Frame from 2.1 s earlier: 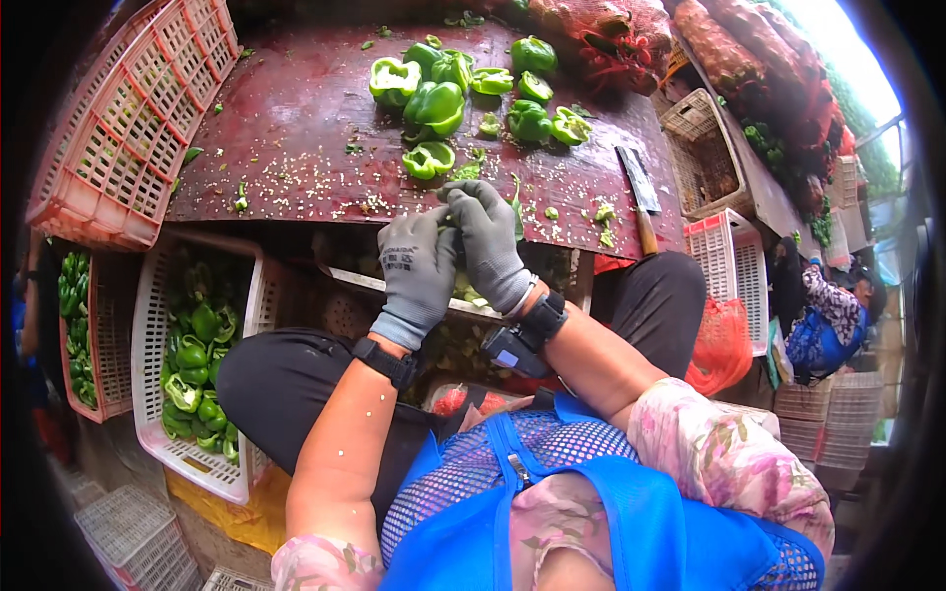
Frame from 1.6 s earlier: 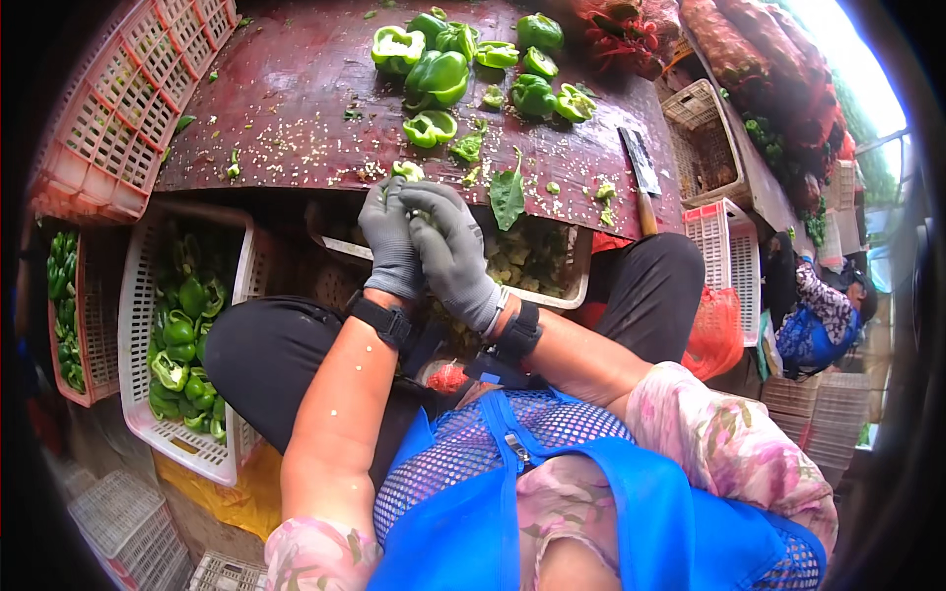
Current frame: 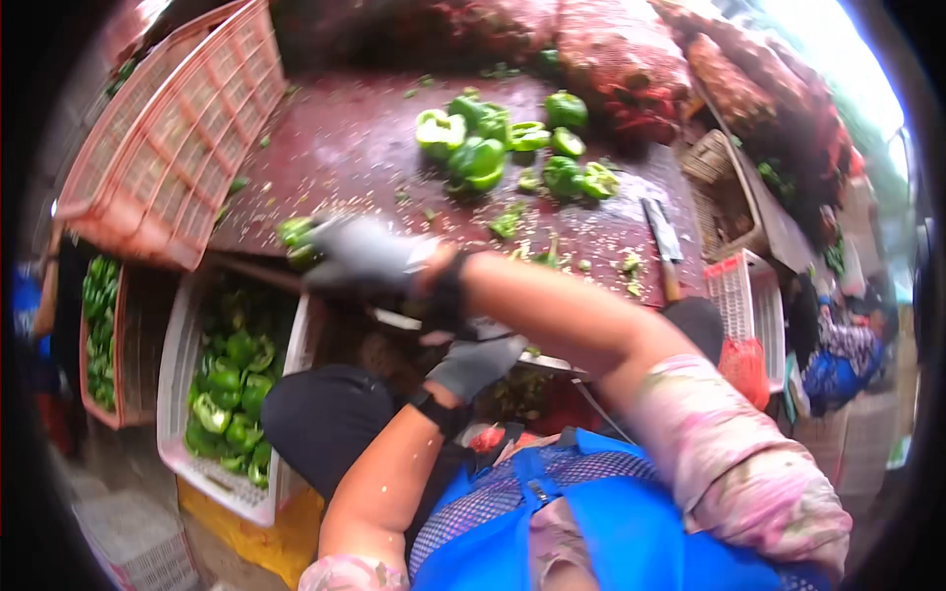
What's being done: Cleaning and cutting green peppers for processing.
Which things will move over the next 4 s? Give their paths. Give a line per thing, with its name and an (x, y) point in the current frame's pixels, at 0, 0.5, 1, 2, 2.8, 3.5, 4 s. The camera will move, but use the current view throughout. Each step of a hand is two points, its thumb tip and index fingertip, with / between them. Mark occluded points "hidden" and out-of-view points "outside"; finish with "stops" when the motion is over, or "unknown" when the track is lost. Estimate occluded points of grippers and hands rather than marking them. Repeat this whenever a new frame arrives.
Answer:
large split green pepper: (476, 163) (488, 175) (490, 233) (508, 242) (622, 305) (627, 276) (608, 308)
left hand: (530, 342)/(532, 320) (519, 312)/(511, 284) (435, 241)/(451, 223) (475, 252)/(499, 244) (609, 333)/(635, 305) (629, 291)/(631, 277) (599, 270)/(608, 279)
right hand: (345, 273)/(327, 242) (490, 193)/(485, 156) (523, 213)/(518, 190) (505, 255)/(532, 190) (619, 291)/(610, 281) (651, 269)/(644, 270) (628, 289)/(626, 277)

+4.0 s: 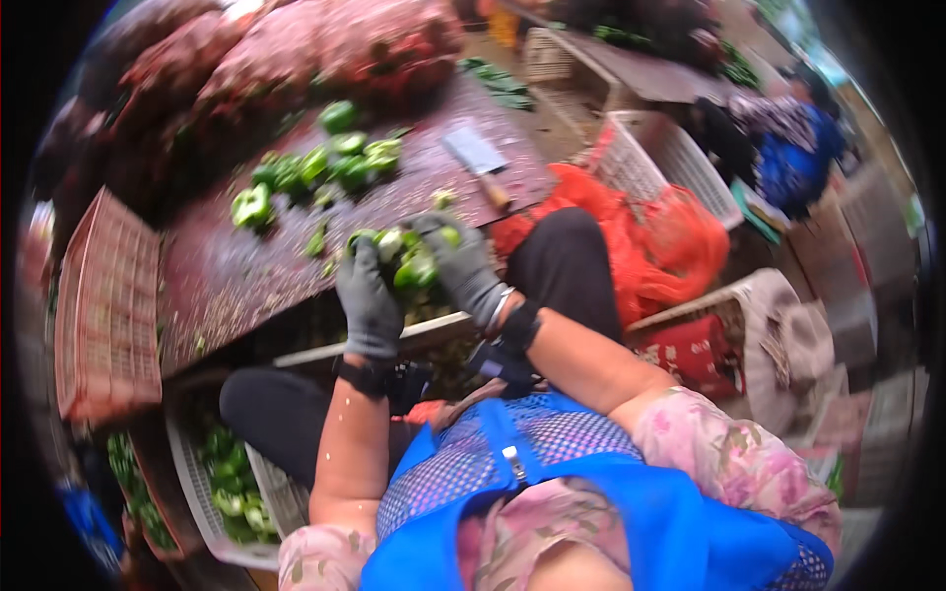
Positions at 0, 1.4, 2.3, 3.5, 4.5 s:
green pepper half with core: (383, 155) (345, 252) (335, 275) hidden hidden
small dark green pepper: (353, 173) (353, 173) (353, 173) (302, 265) (295, 296)
left hand: (363, 238)/(379, 238) (336, 276)/(316, 235) (321, 278)/(318, 271) (278, 269)/(279, 253) (301, 318)/(295, 297)
right hand: (412, 230)/(408, 222) (332, 235)/(329, 234) (323, 250)/(326, 249) (301, 268)/(287, 243) (286, 300)/(276, 282)

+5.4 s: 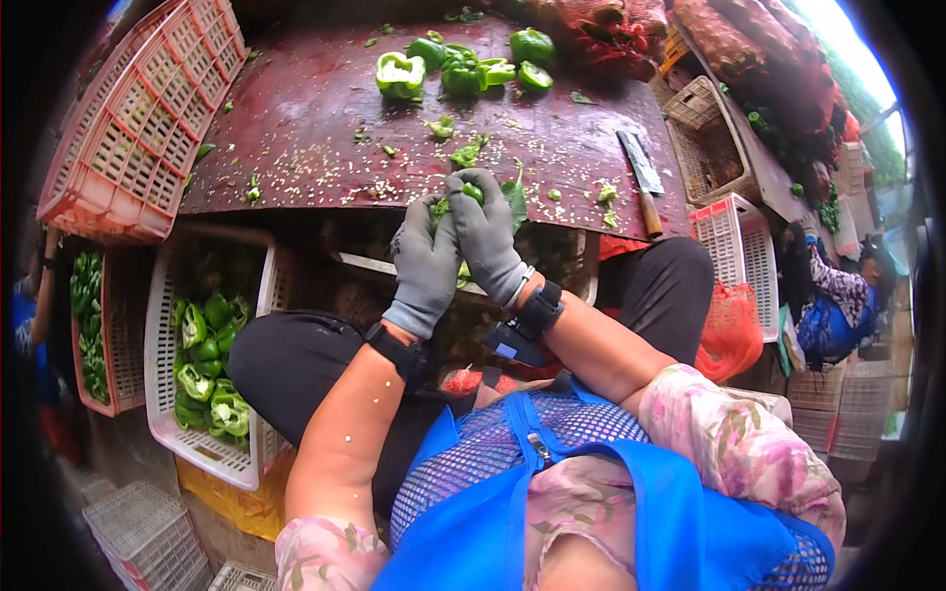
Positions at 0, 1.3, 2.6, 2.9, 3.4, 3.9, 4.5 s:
split green pepper: (461, 75) (504, 181) (599, 231) (597, 234) (598, 231) (589, 245) (612, 266)
left hand: (451, 211)/(446, 201) (483, 180)/(494, 171) (574, 241)/(581, 216) (588, 249)/(593, 229) (589, 244)/(592, 235) (597, 242)/(599, 244) (551, 194)/(578, 216)
right hand: (451, 190)/(451, 182) (489, 205)/(503, 159) (579, 244)/(603, 204) (587, 249)/(600, 224) (583, 234)/(595, 221) (586, 253)/(580, 239) (630, 247)/(608, 241)

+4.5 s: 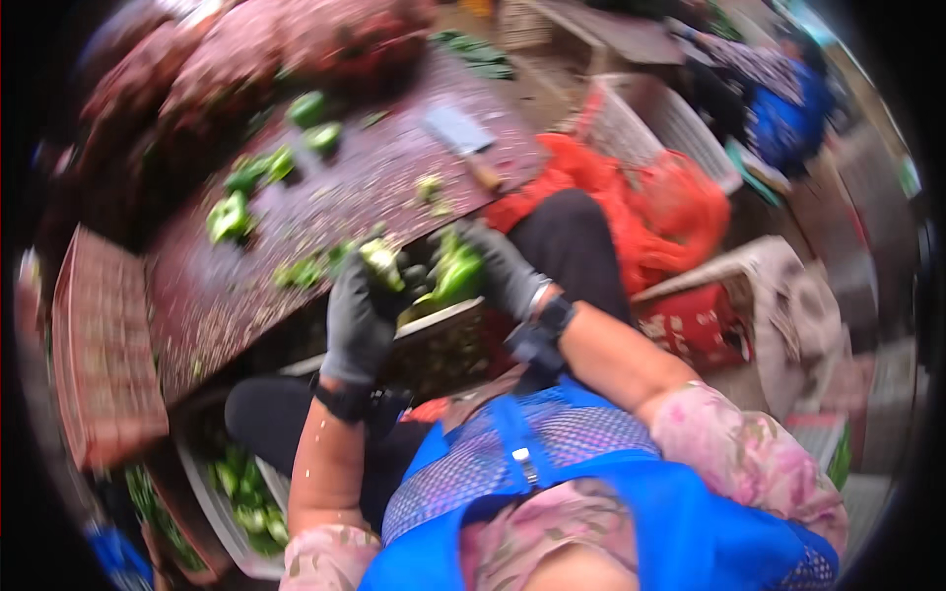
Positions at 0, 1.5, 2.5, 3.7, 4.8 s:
large open green pepper half: (228, 219) (235, 238) (301, 310) hidden hidden
oval green pepper half: (322, 137) (322, 137) (322, 137) (298, 147) (221, 315)
left hand: (335, 261)/(375, 253) (215, 357)/(214, 340) (306, 350)/(278, 322) (284, 328)/(300, 314) (236, 339)/(221, 331)
right hand: (445, 235)/(427, 245) (243, 253)/(224, 238) (274, 340)/(263, 316) (289, 170)/(285, 139) (233, 315)/(210, 290)

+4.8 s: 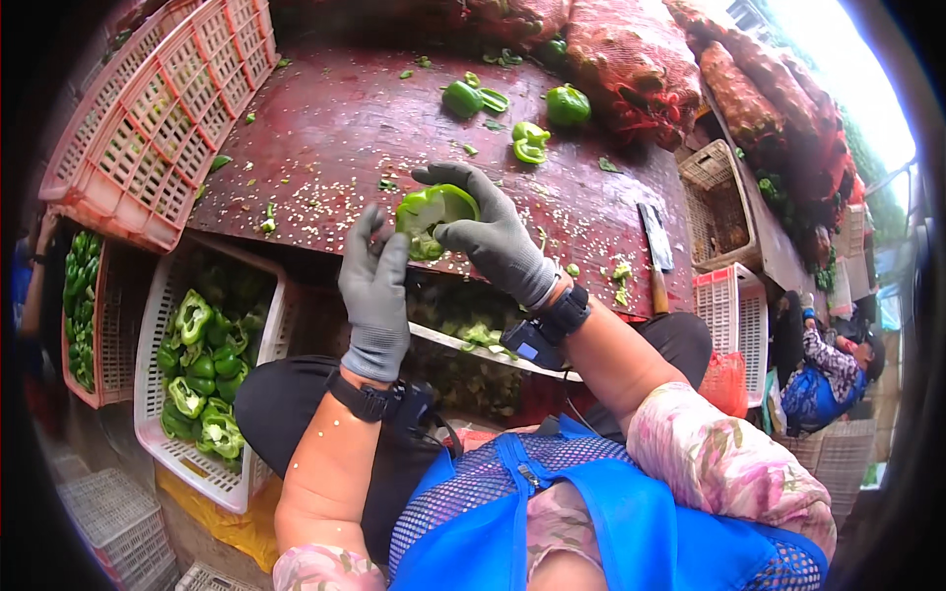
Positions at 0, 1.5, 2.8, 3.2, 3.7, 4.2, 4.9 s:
dark green pepper section: (461, 99) hidden (462, 247) (447, 256) (336, 205) hidden hidden
green pepper stem-end piece: hidden hidden hidden hidden (410, 253) (426, 242) (428, 264)
left hand: (407, 243)/(386, 213) (453, 244)/(467, 241) (457, 257)/(456, 223) (427, 233)/(429, 222) (398, 237)/(403, 227) (426, 249)/(416, 231) (414, 259)/(411, 235)
right hand: (449, 229)/(435, 174) (413, 103)/(426, 67) (472, 216)/(461, 203) (434, 264)/(444, 218) (382, 183)/(380, 133) (419, 213)/(421, 229) (429, 238)/(419, 248)

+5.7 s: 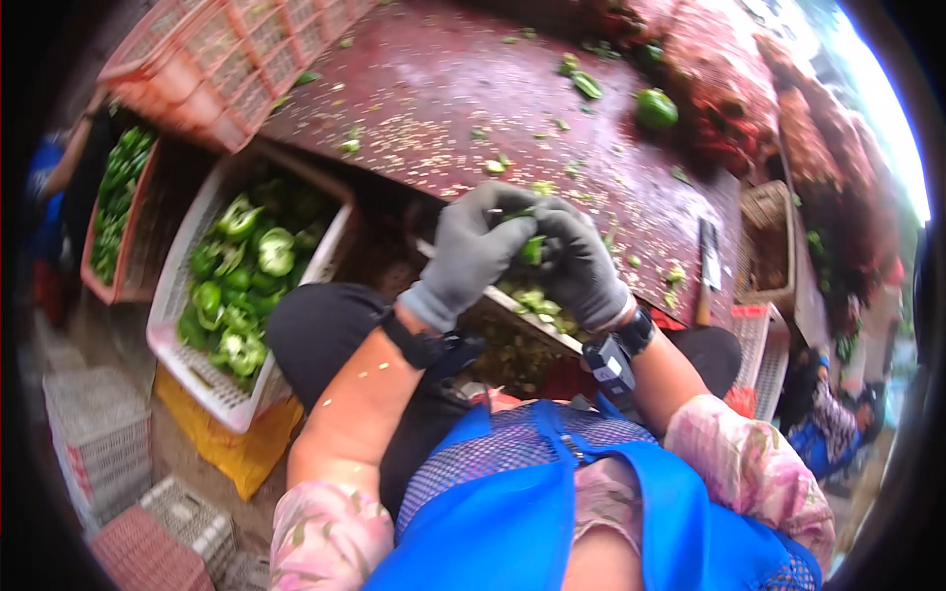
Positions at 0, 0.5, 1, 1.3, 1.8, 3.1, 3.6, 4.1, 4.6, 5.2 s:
green pepper stem-end piece: (529, 242) (492, 212) (480, 169) (308, 143) hidden hidden hidden hidden hidden hidden
round green pepper with stem: (655, 109) (655, 109) (655, 109) (655, 109) (655, 109) (627, 118) (585, 183) (589, 187) (580, 267) (598, 290)
left hand: (526, 224)/(533, 208) (491, 200)/(497, 187) (463, 189)/(477, 182) (327, 165)/(314, 137) (525, 210)/(528, 175) (568, 239)/(569, 200) (568, 195)/(562, 152) (319, 192)/(321, 173) (559, 271)/(558, 239) (580, 317)/(588, 281)
right hand: (540, 217)/(535, 212) (492, 229)/(500, 206) (482, 178)/(490, 170) (471, 220)/(467, 208) (568, 89)/(569, 57) (629, 143)/(638, 112) (579, 205)/(593, 150) (618, 170)/(585, 150) (587, 282)/(588, 205) (563, 309)/(565, 246)

